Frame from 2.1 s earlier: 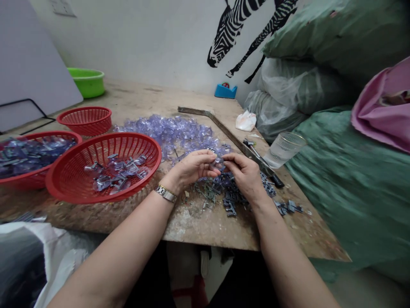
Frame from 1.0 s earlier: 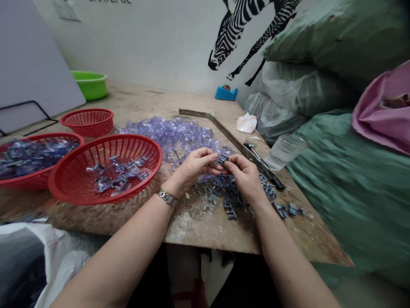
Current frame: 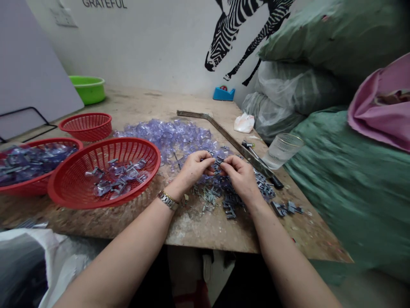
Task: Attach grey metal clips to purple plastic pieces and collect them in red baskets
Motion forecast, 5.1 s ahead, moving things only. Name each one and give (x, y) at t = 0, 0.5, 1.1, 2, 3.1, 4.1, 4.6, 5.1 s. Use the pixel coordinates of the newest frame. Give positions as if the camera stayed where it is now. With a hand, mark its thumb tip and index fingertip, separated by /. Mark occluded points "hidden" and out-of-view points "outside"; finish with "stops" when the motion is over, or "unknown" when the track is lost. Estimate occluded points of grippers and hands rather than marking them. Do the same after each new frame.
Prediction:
left hand: (216, 160)/(213, 164) (216, 164)/(212, 170) (216, 160)/(215, 164) (221, 162)/(217, 166) (220, 164)/(219, 169) (145, 120)/(158, 121) (207, 147)/(204, 148) (214, 162)/(215, 161)
right hand: (221, 164)/(223, 169) (222, 166)/(223, 173) (218, 163)/(218, 160) (222, 163)/(221, 163) (224, 163)/(226, 162) (217, 171)/(215, 169) (233, 166)/(223, 164) (227, 163)/(226, 157)

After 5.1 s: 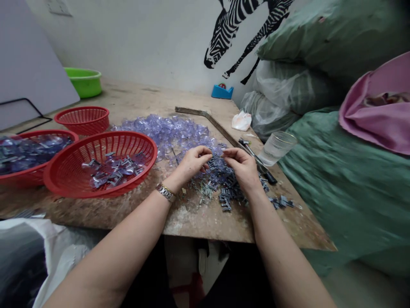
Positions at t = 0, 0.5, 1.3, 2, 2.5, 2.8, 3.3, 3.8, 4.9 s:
left hand: (212, 157)/(212, 156) (208, 152)/(206, 154) (205, 152)/(203, 153) (206, 152)/(203, 154) (207, 152)/(203, 154) (208, 152)/(203, 154) (207, 153)/(203, 155) (214, 158)/(209, 159) (213, 155)/(209, 155)
right hand: (224, 158)/(223, 153) (219, 162)/(215, 160) (218, 169)/(212, 168) (213, 171)/(213, 171) (214, 169)/(212, 169) (214, 171)/(212, 170) (221, 161)/(216, 162) (223, 158)/(220, 157) (218, 159)/(215, 162)

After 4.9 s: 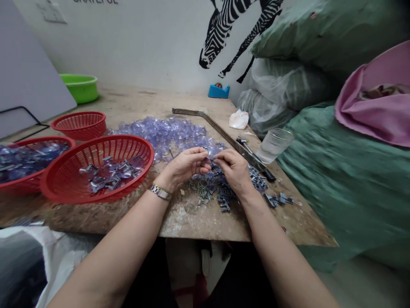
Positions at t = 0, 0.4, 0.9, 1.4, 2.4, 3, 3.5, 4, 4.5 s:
right hand: (215, 159)/(212, 162) (221, 155)/(219, 158) (217, 156)/(218, 161) (218, 155)/(219, 159) (217, 156)/(218, 160) (216, 157)/(217, 163) (216, 160)/(217, 165) (216, 157)/(215, 160) (211, 160)/(211, 158)

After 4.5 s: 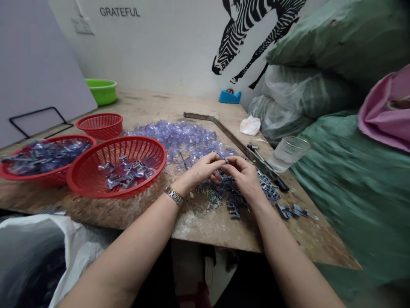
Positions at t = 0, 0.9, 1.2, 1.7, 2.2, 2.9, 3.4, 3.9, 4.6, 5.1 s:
grey metal clip: (226, 161) (227, 163) (226, 164) (227, 162) (227, 163) (126, 108) hidden hidden hidden hidden
purple plastic piece: (224, 164) (225, 166) (224, 167) (226, 165) (226, 167) (129, 113) hidden hidden hidden hidden
left hand: (227, 162)/(222, 166) (228, 163)/(223, 169) (228, 164)/(222, 171) (227, 162)/(223, 167) (227, 162)/(223, 168) (144, 114)/(149, 107) (198, 133)/(199, 137) (210, 155)/(212, 159) (214, 163)/(217, 163) (219, 165)/(221, 165)
right hand: (223, 165)/(222, 163) (223, 165)/(227, 167) (223, 164)/(227, 168) (225, 163)/(230, 160) (228, 164)/(230, 165) (228, 162)/(226, 163) (223, 171)/(218, 169) (224, 171)/(220, 169) (226, 165)/(222, 168) (229, 162)/(225, 164)

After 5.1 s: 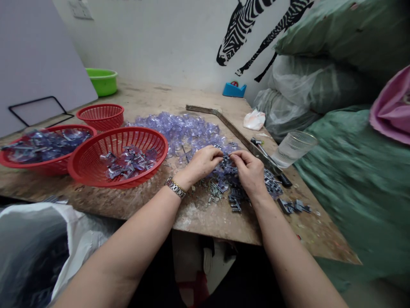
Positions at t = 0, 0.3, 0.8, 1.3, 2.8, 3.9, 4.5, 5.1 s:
left hand: (221, 158)/(224, 159) (226, 158)/(226, 160) (222, 151)/(217, 159) (221, 149)/(217, 157) (207, 164)/(205, 164) (220, 152)/(217, 153) (228, 153)/(220, 156) (221, 152)/(217, 154)
right hand: (232, 155)/(228, 158) (232, 155)/(229, 157) (235, 154)/(234, 149) (231, 156)/(228, 148) (230, 156)/(232, 158) (225, 158)/(227, 162) (227, 156)/(230, 160) (228, 156)/(230, 160)

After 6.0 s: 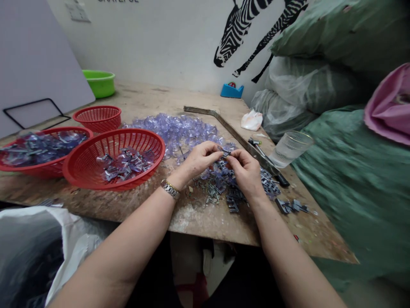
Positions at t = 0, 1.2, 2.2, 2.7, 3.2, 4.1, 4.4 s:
left hand: (224, 155)/(217, 159) (218, 147)/(213, 152) (221, 151)/(215, 154) (219, 153)/(216, 157) (221, 155)/(217, 159) stops
right hand: (227, 157)/(228, 161) (229, 155)/(231, 159) (227, 156)/(229, 160) (227, 157)/(229, 161) (227, 158)/(229, 163) (226, 157)/(226, 156) (223, 158)/(222, 154)

